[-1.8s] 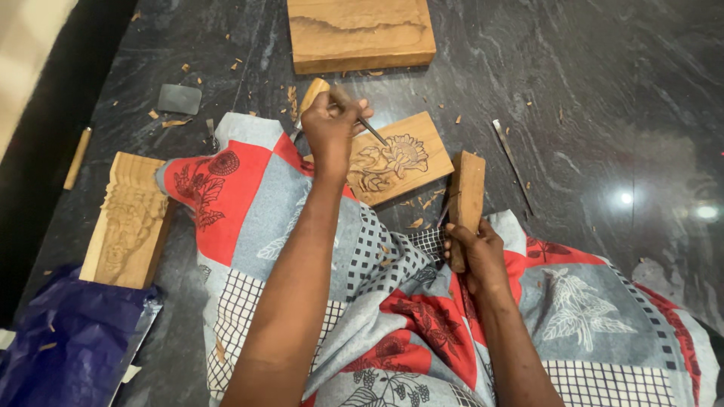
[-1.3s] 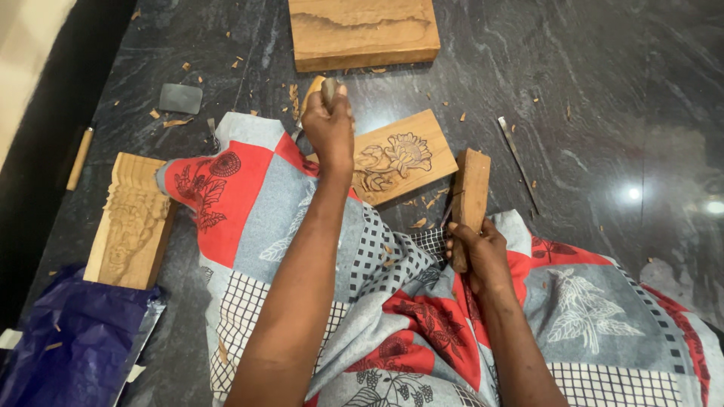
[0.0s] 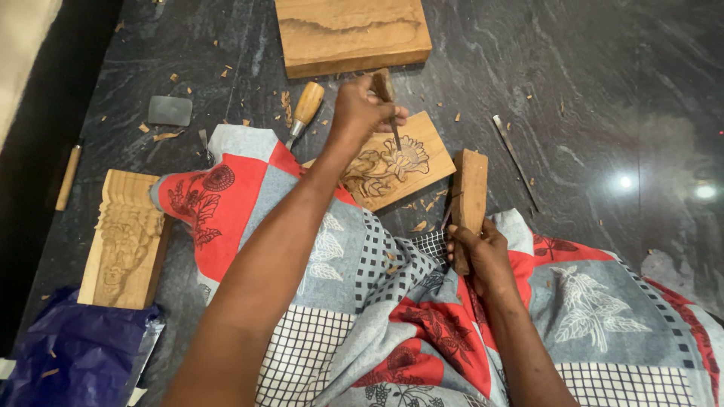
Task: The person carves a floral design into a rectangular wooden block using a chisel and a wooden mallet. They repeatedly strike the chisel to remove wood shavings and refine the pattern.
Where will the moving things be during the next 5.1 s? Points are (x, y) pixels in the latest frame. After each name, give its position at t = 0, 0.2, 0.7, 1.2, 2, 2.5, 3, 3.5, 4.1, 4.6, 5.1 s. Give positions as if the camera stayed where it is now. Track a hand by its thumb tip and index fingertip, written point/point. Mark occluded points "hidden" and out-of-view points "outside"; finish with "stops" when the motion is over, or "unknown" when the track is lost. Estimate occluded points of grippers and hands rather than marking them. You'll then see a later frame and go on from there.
small chisel with dark wooden handle: (389, 106) (391, 111) (391, 114) (391, 115) (410, 117) (413, 119) (413, 125) (396, 115) (402, 123) (422, 140) (357, 80)
wooden mallet: (469, 205) (469, 204) (469, 203) (468, 204) (482, 88) (475, 85) (495, 111) (520, 160) (525, 155) (468, 144) (511, 170)
left hand: (395, 104)/(392, 87) (395, 113)/(396, 92) (392, 116)/(392, 107) (394, 119)/(397, 106) (410, 131)/(408, 123) (414, 137)/(410, 118) (407, 136)/(410, 128) (397, 119)/(400, 111) (399, 128)/(404, 123) (416, 150)/(424, 137) (367, 87)/(365, 83)
right hand: (453, 228)/(457, 220) (453, 228)/(457, 219) (453, 227)/(459, 218) (452, 228)/(457, 218) (487, 150)/(518, 91) (489, 130)/(510, 69) (495, 172)/(526, 118) (498, 210)/(527, 170) (502, 205)/(534, 170) (481, 197)/(506, 158) (493, 218)/(509, 202)

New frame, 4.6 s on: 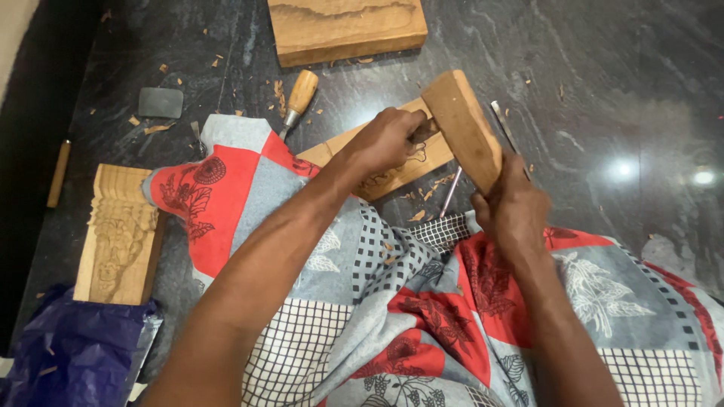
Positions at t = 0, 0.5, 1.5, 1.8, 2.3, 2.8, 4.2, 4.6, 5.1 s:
small chisel with dark wooden handle: (421, 132) (353, 72) (350, 147) (352, 149) (348, 150) (354, 150) (365, 139) (353, 136) (351, 129)
wooden mallet: (468, 136) (512, 162) (508, 153) (531, 111) (362, 125) (380, 64) (367, 96) (436, 60) (541, 103)
left hand: (415, 143)/(423, 129) (363, 78)/(361, 75) (359, 151)/(352, 141) (361, 153)/(357, 143) (359, 153)/(359, 148) (358, 154)/(353, 144) (376, 137)/(375, 137) (357, 134)/(359, 125) (357, 127)/(349, 122)
right hand: (482, 190)/(507, 150) (494, 212)/(510, 195) (481, 206)/(497, 187) (477, 181)/(526, 140) (414, 124)/(409, 106) (432, 120)/(443, 74) (426, 107)/(422, 84) (470, 114)/(494, 71) (492, 173)/(520, 146)

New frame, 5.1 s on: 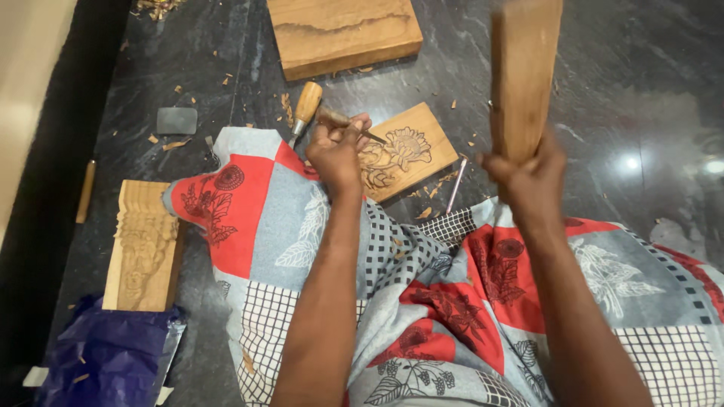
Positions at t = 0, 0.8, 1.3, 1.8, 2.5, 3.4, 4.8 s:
small chisel with dark wooden handle: (351, 127) (349, 119) (356, 114) (362, 124) (361, 126) (380, 127) (386, 127)
wooden mallet: (523, 85) (486, 181) (482, 182) (482, 183) (483, 182) (417, 110) (496, 65)
left hand: (357, 124)/(349, 121) (361, 112)/(352, 96) (368, 100)/(357, 94) (368, 118)/(365, 116) (369, 129)/(364, 121) (386, 133)/(387, 123) (381, 136)/(390, 126)
right hand: (483, 155)/(508, 127) (464, 200)/(470, 199) (460, 201)/(465, 202) (460, 201)/(465, 203) (461, 200)/(466, 200) (463, 127)/(465, 96) (476, 113)/(502, 95)

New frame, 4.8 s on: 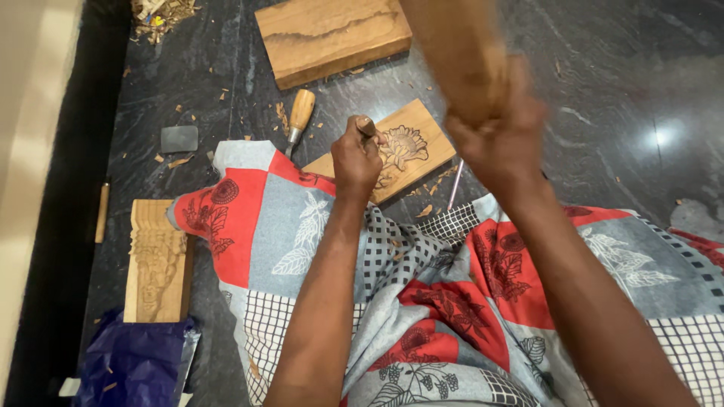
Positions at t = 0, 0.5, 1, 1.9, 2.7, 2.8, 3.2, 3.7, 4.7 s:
small chisel with dark wooden handle: (366, 130) (342, 121) (411, 154) (412, 158) (411, 157) (409, 156) (410, 157) (402, 151) (407, 152)
wooden mallet: (462, 59) (506, 148) (515, 195) (496, 184) (489, 186) (460, 190) (480, 191) (472, 190) (497, 168)
left hand: (363, 139)/(370, 129) (346, 112)/(344, 102) (446, 153)/(445, 148) (434, 161)/(436, 155) (430, 163)/(437, 161) (431, 162)/(437, 159) (428, 166)/(436, 162) (421, 156)/(428, 145) (428, 151)/(436, 147)
right hand: (448, 110)/(471, 89) (479, 203)/(494, 197) (483, 236)/(490, 233) (453, 226)/(472, 219) (449, 213)/(456, 222) (435, 228)/(445, 230) (444, 220)/(453, 225) (442, 223)/(451, 226) (458, 207)/(473, 206)

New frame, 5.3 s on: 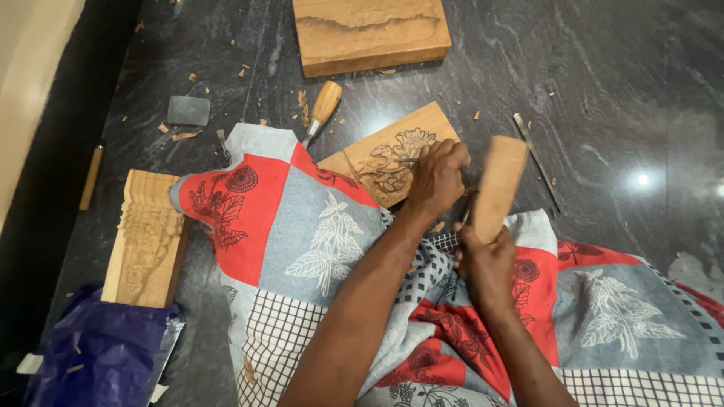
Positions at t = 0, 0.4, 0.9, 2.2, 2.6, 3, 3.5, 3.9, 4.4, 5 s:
wooden mallet: (496, 194) (538, 188) (515, 180) (499, 183) (549, 182) (487, 184) (546, 181) (541, 183) (509, 185) (556, 188)
left hand: (454, 166)/(465, 163) (458, 163)/(466, 160) (452, 163)/(463, 155) (453, 162)/(462, 156) (454, 165)/(464, 159) (453, 166)/(462, 157) (452, 168)/(463, 163) (452, 169)/(462, 164) (447, 171)/(456, 166) (442, 176)/(449, 173)
right hand: (460, 226)/(470, 225) (492, 216)/(503, 216) (475, 212)/(484, 209) (472, 221)/(489, 210) (495, 215)/(512, 208) (465, 222)/(482, 206) (501, 216)/(518, 208) (494, 218)/(509, 214) (469, 221)/(484, 214) (502, 221)/(517, 220)

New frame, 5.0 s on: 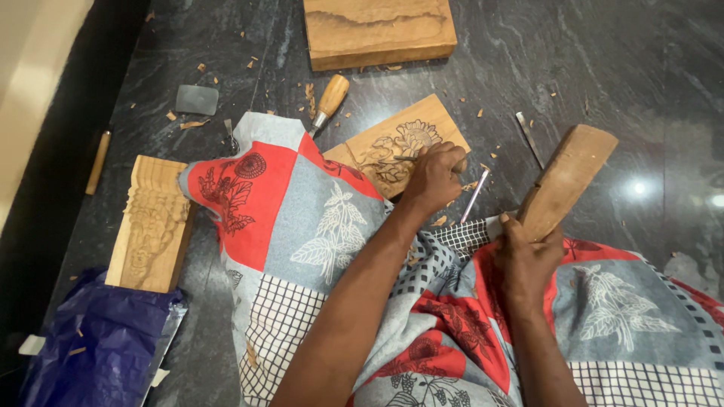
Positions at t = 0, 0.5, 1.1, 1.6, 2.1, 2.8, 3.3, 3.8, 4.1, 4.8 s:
small chisel with dark wooden handle: (430, 162) (429, 165) (365, 104) (370, 105) (379, 100) (382, 114) (369, 122) (378, 119) stops
wooden mallet: (562, 188) (489, 197) (503, 207) (502, 205) (499, 199) (491, 198) stops
left hand: (449, 174)/(456, 171) (452, 182)/(456, 178) (385, 103)/(379, 93) (385, 118)/(384, 111) (391, 109)/(395, 104) (396, 117)/(386, 115) (380, 115)/(377, 106) (388, 127)/(382, 121) (387, 117)/(389, 120) (391, 118)/(390, 120)
right hand: (508, 219)/(522, 219) (457, 226)/(475, 218) (482, 223)/(484, 225) (481, 221)/(485, 221) (478, 221)/(481, 223) (471, 225)/(476, 224) stops

